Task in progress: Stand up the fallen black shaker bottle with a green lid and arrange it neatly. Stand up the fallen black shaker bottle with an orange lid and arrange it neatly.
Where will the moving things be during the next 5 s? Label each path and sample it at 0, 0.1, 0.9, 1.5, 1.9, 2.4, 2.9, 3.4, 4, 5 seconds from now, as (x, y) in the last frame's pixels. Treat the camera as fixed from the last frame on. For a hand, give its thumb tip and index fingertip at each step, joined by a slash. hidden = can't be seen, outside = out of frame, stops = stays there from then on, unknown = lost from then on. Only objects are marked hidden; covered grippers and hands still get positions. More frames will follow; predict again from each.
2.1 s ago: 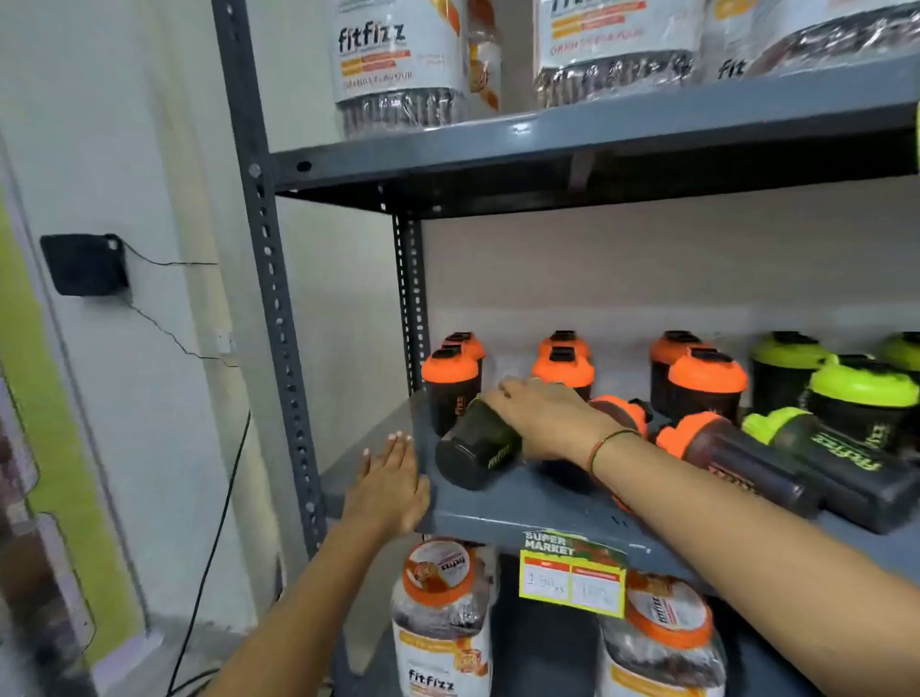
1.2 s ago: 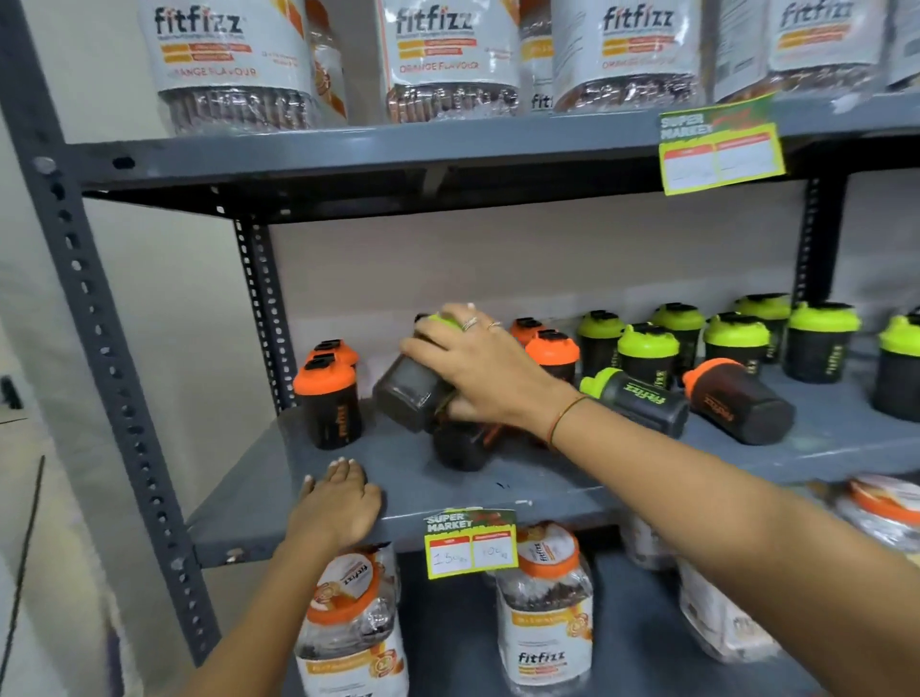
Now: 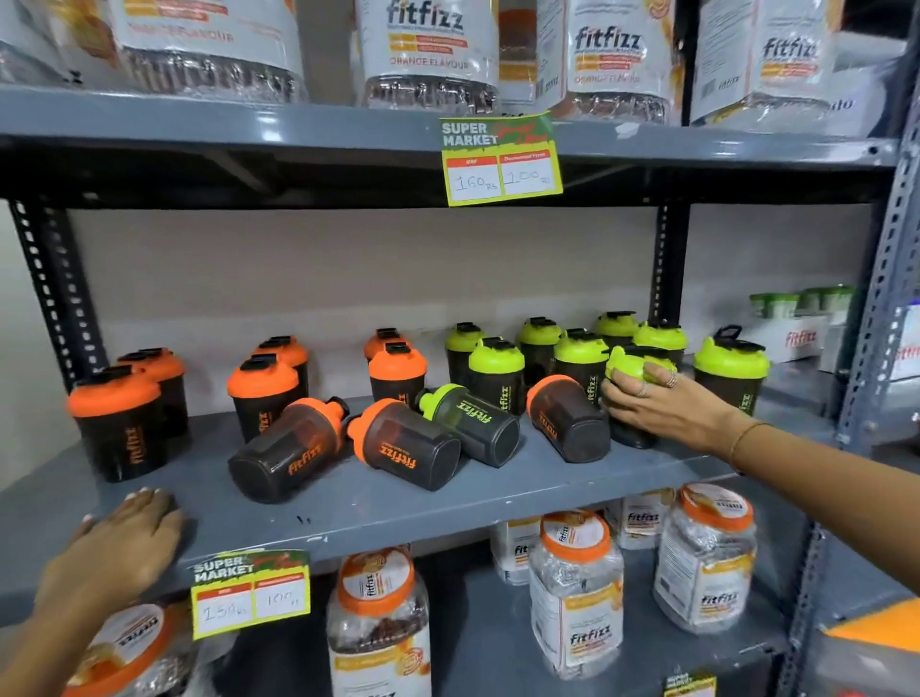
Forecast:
black shaker bottle with orange lid: (568, 418) (568, 418) (566, 421) (417, 314) (86, 431) (85, 466) (73, 468) stops
black shaker bottle with orange lid: (289, 450) (289, 450) (289, 450) (289, 450) (289, 450) (289, 450) (275, 454) (289, 449) (293, 457) (215, 456)
left hand: (160, 547)/(166, 529) (166, 541)/(171, 525) (170, 509)/(170, 506) (45, 535)/(42, 540) (29, 536)/(23, 511) (31, 536)/(24, 504) (31, 535)/(25, 507) stops
right hand: (655, 392)/(612, 387) (660, 393)/(603, 385) (524, 429)/(574, 389) (374, 337)/(420, 301) (28, 479)/(109, 411) (46, 514)/(113, 444) (244, 421)/(320, 404) (243, 425)/(343, 382) (233, 435)/(345, 390) (155, 470)/(293, 396)

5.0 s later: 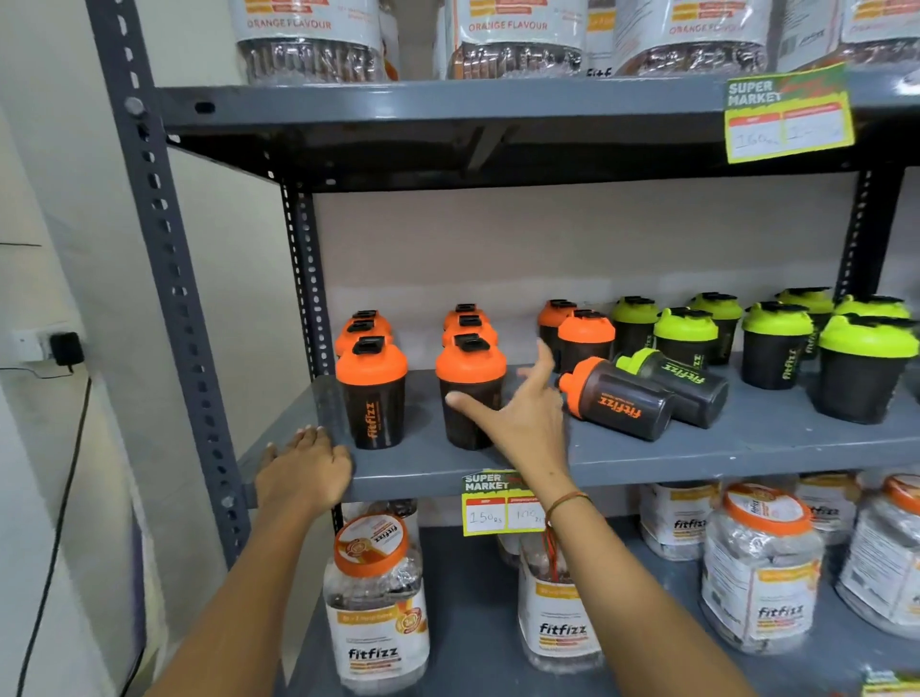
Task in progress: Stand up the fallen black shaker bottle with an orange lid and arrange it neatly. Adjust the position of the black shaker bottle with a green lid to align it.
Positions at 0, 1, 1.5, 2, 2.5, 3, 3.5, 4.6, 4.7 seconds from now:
black shaker bottle with orange lid: (617, 398) (611, 375) (605, 382) stops
black shaker bottle with green lid: (676, 385) (676, 385) (676, 385) (675, 387) (720, 370) (717, 376) (721, 375) (766, 377) (765, 377)
left hand: (338, 443)/(321, 426) (336, 442)/(323, 433) (333, 444)/(322, 435) (333, 444)/(322, 438) (333, 445)/(324, 446) (328, 448)/(321, 452) (452, 367)/(411, 333) (809, 411)/(744, 390) (812, 410)/(742, 390)
right hand: (451, 393)/(536, 344) (577, 378)/(628, 361) (699, 330)/(712, 312) (645, 402)/(682, 378) (680, 372)/(747, 360) (682, 381)/(765, 350) (793, 354)/(812, 342) (885, 398)/(848, 350) (893, 397)/(857, 348)

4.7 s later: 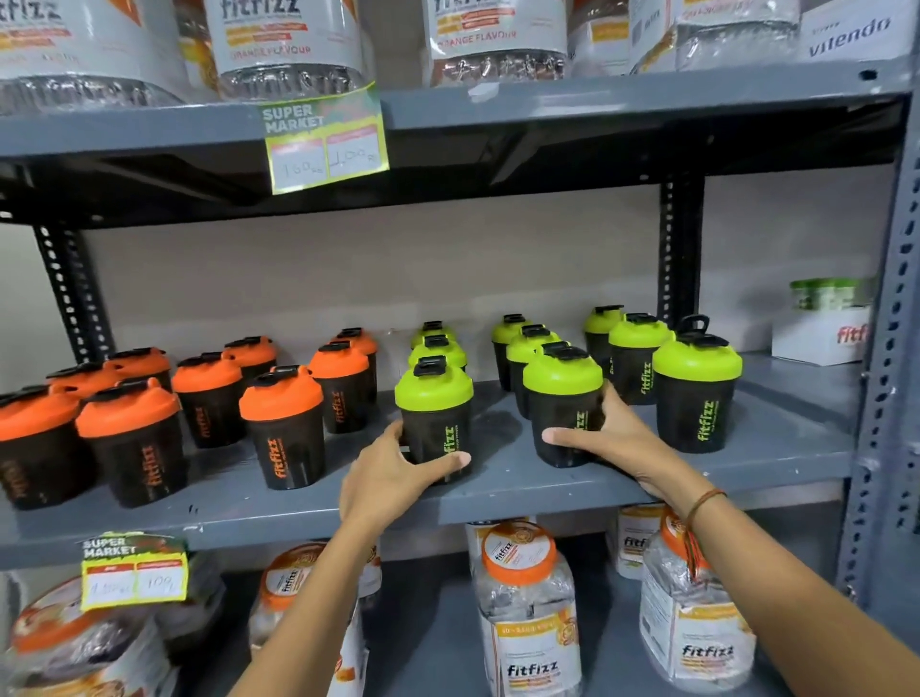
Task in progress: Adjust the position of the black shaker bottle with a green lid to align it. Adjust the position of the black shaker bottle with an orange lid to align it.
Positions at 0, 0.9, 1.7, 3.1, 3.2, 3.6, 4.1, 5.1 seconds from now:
black shaker bottle with looped green lid: (697, 391) (697, 391) (697, 391) (702, 392) (701, 391) (701, 391) (634, 378) hidden
left hand: (469, 453)/(432, 429) (472, 455)/(440, 432) (475, 455)/(436, 428) (609, 449)/(554, 417) (609, 449)/(555, 418) (613, 452)/(540, 403) (336, 373)/(313, 339) (159, 472)/(146, 447)
right hand: (545, 437)/(567, 377) (543, 444)/(557, 381) (547, 440)/(573, 385) (680, 434)/(695, 382) (678, 435)/(693, 384) (686, 417)/(714, 359) (478, 329)/(510, 283) (271, 465)/(297, 416)

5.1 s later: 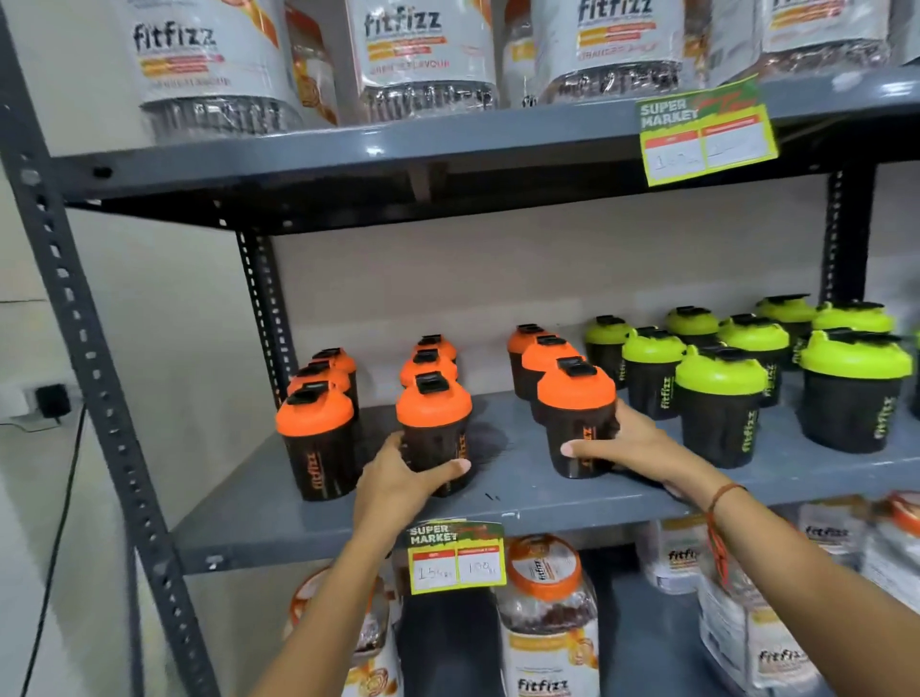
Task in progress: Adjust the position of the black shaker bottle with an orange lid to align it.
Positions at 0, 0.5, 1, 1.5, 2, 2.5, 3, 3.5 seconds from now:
left hand: (469, 461)/(421, 439) (476, 464)/(434, 439) (468, 468)/(428, 440) (347, 455)/(304, 444) (343, 481)/(311, 450) (326, 485)/(301, 458) (321, 487)/(295, 460) (319, 489)/(296, 466)
right hand: (565, 454)/(570, 407) (574, 455)/(578, 410) (570, 455)/(578, 401) (581, 407)/(619, 355) (421, 471)/(463, 409) (388, 484)/(438, 412) (412, 483)/(431, 421) (427, 481)/(437, 433)

